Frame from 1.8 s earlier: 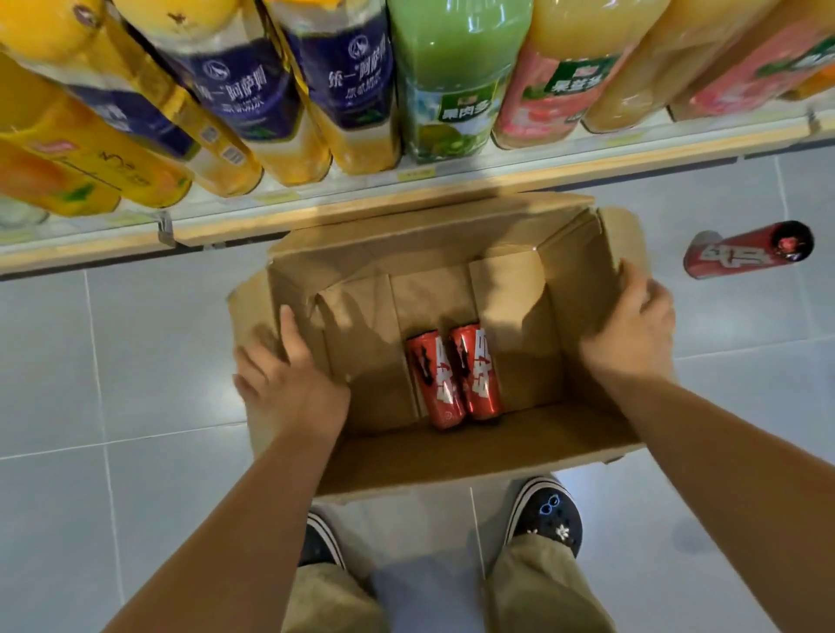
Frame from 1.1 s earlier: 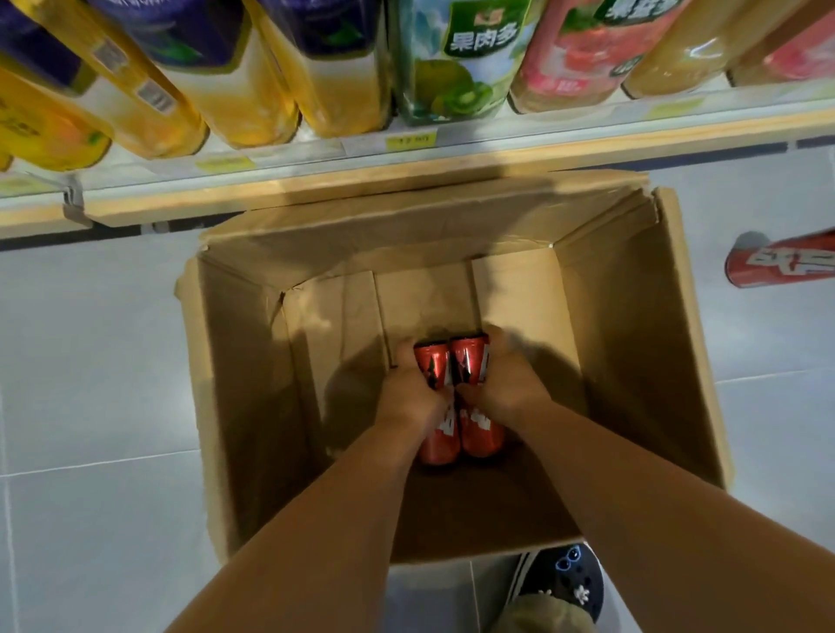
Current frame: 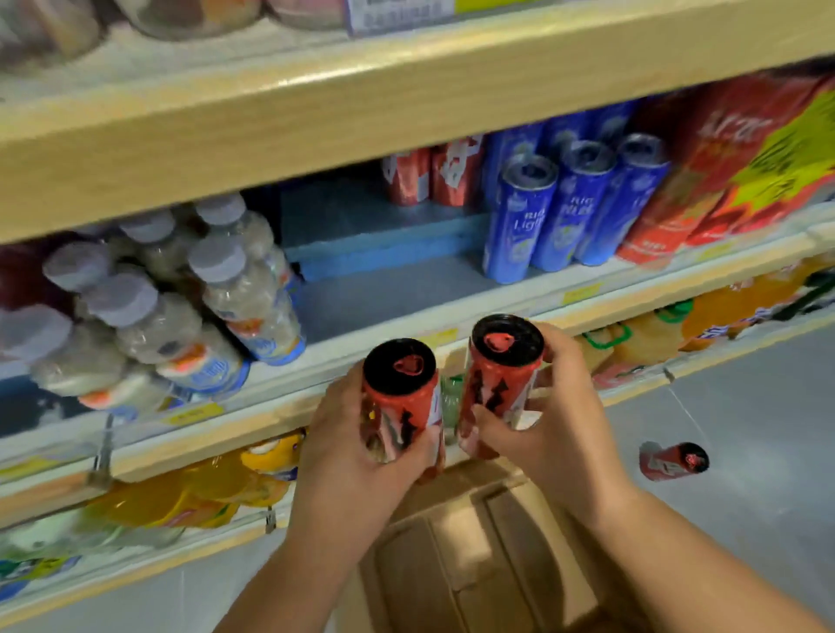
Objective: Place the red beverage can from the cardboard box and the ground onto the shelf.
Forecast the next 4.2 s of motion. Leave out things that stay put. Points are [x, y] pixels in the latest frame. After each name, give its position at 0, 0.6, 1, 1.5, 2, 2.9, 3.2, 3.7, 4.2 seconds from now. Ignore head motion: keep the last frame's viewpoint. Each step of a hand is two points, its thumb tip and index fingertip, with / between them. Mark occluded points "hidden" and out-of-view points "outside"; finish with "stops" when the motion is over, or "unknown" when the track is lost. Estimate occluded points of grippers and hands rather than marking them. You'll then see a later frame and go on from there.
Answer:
red beverage can: [402, 411] [359, 369] [310, 440] [243, 454] [226, 454] [239, 279] [236, 230] [232, 220] [225, 241]
red beverage can: [497, 385] [445, 316] [381, 261] [337, 177] [341, 175] [280, 210] stops
left hand: [448, 441]/[407, 361] [400, 357]/[376, 301] [355, 382]/[328, 329] [317, 375]/[286, 322] [306, 360]/[272, 323] [280, 296]/[218, 216] [206, 304]/[198, 265] [159, 309]/[138, 262] [286, 305]/[286, 328]
right hand: [474, 421]/[510, 330] [430, 313]/[457, 248] [359, 248]/[397, 191] [318, 158]/[362, 60] [330, 177]/[381, 95] [242, 193]/[288, 166] [232, 158]/[286, 159] [235, 152]/[259, 79] [352, 228]/[355, 229]

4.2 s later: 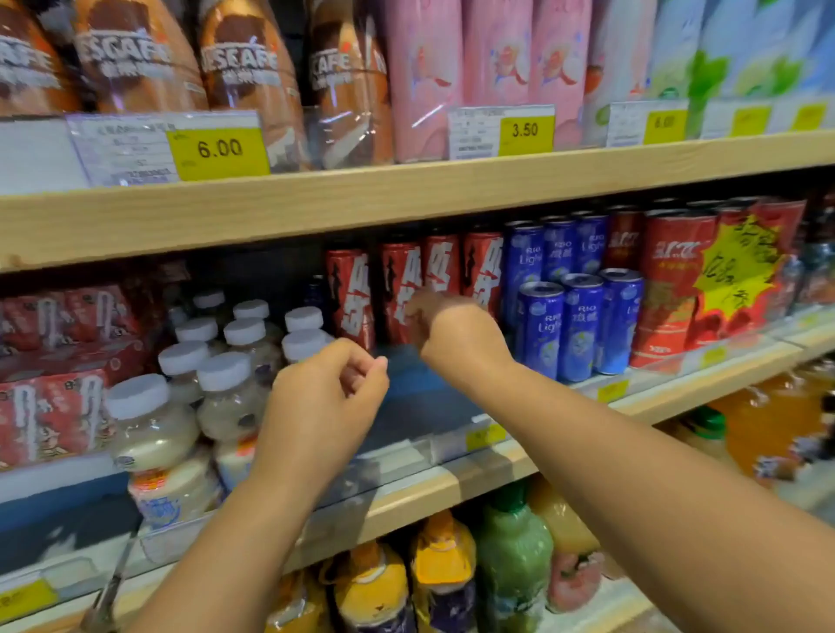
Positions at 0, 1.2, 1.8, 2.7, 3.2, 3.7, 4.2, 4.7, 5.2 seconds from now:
red beverage can: hidden outside outside outside outside outside [509, 500] [385, 478] [336, 468]
red beverage can: hidden hidden hidden hidden outside outside [635, 463] [439, 371] [375, 365]
left hand: [384, 357]/[381, 379] outside unknown
right hand: [422, 326]/[422, 329] outside unknown

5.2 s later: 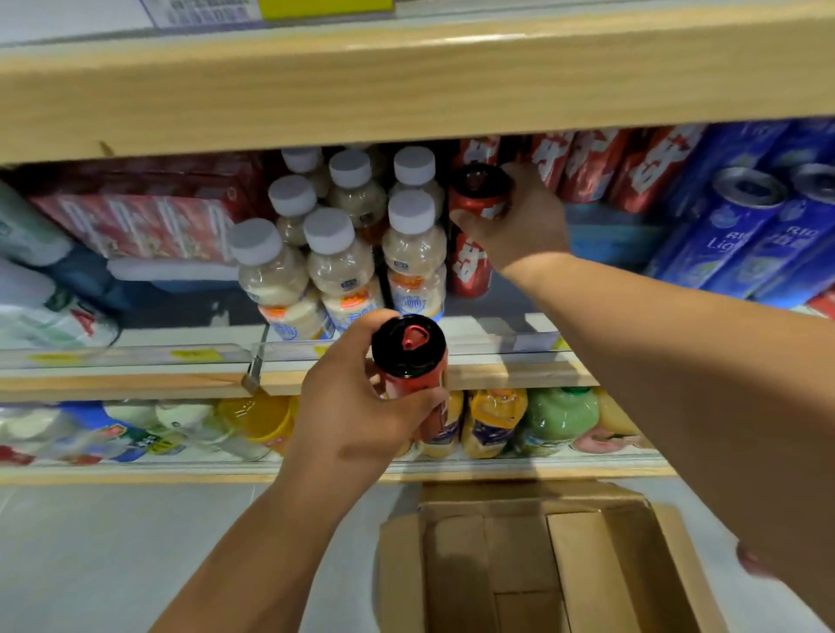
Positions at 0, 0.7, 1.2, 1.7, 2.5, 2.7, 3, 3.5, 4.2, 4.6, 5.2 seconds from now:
red beverage can: [414, 372] [421, 358] [479, 340] [550, 238] [521, 231] stops
left hand: [451, 392]/[427, 332] [464, 380]/[440, 305] [540, 378]/[481, 271] [435, 318]/[436, 275] [401, 344]/[418, 286] [413, 341]/[423, 283] [475, 327]/[485, 285] [750, 462]/[734, 477] outside outside [826, 590]/[815, 542]
right hand: [456, 203]/[499, 167] [499, 334]/[479, 262] [453, 371]/[475, 318] [521, 255]/[568, 207] [500, 247]/[544, 206] [493, 251]/[543, 208] [518, 264]/[576, 225] [827, 485]/[804, 484] outside outside outside

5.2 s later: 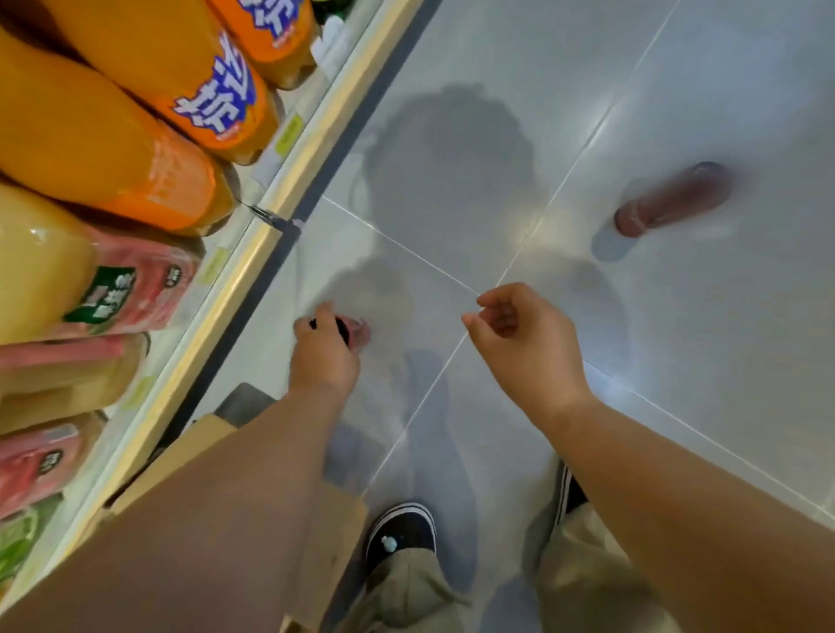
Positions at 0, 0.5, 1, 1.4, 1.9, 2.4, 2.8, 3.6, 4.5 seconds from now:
red beverage can: [342, 333] [450, 258] [527, 221] [516, 214] [241, 282] hidden hidden hidden hidden
red beverage can: [672, 200] [672, 200] [661, 200] [669, 185] [559, 231] hidden hidden hidden hidden
left hand: [355, 349]/[327, 302] [485, 273]/[450, 217] [554, 231]/[533, 190] [571, 225]/[520, 166] [344, 348]/[205, 170] unknown
right hand: [467, 310]/[476, 302] [609, 217]/[637, 184] [695, 212]/[687, 158] [670, 185]/[722, 136] [493, 293]/[573, 71] unknown

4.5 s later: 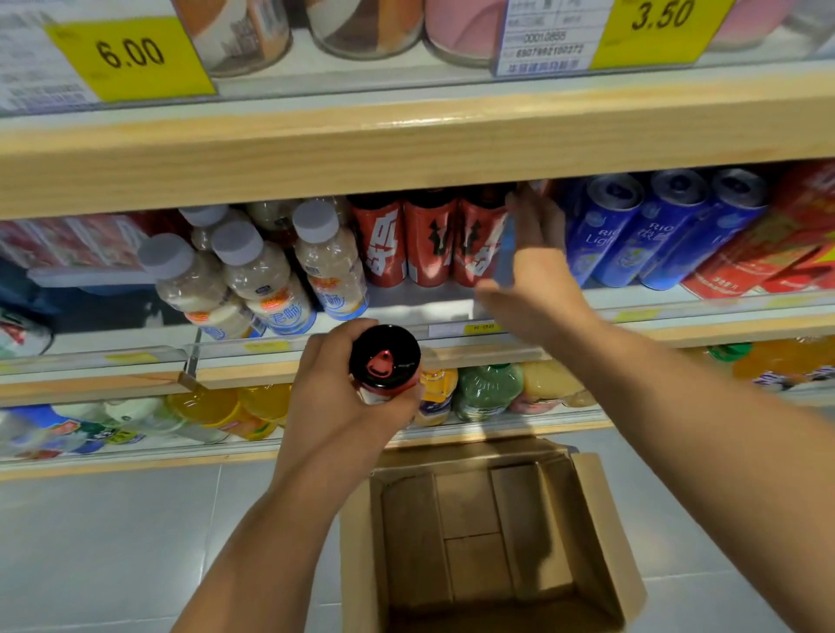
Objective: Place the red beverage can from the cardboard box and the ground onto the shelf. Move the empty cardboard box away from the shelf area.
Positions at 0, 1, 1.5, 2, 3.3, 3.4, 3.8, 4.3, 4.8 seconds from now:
open cardboard box: [483, 542] [483, 542] [483, 542] [483, 542] [469, 526] [472, 530] [504, 590] outside hidden
red beverage can: [385, 368] [525, 261] [531, 232] [531, 229] hidden hidden hidden hidden hidden
left hand: [423, 390]/[388, 323] [465, 348]/[483, 330] [454, 353]/[468, 355] [445, 349]/[456, 342] outside/[372, 566] outside/[374, 564] outside/[368, 594] unknown
right hand: [476, 281]/[507, 199] [510, 266]/[539, 235] [530, 239]/[565, 224] [522, 256]/[571, 174] [610, 585]/[599, 526] [611, 584]/[602, 525] outside/[700, 587] unknown

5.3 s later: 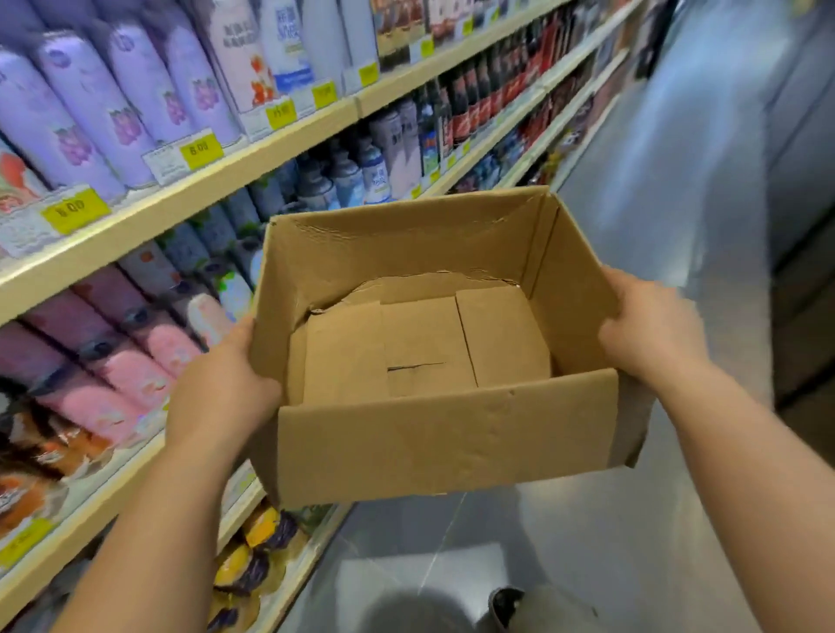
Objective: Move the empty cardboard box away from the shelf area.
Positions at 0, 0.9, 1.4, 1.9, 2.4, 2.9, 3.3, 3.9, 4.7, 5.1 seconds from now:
left hand: [255, 385]/[251, 309] outside unknown

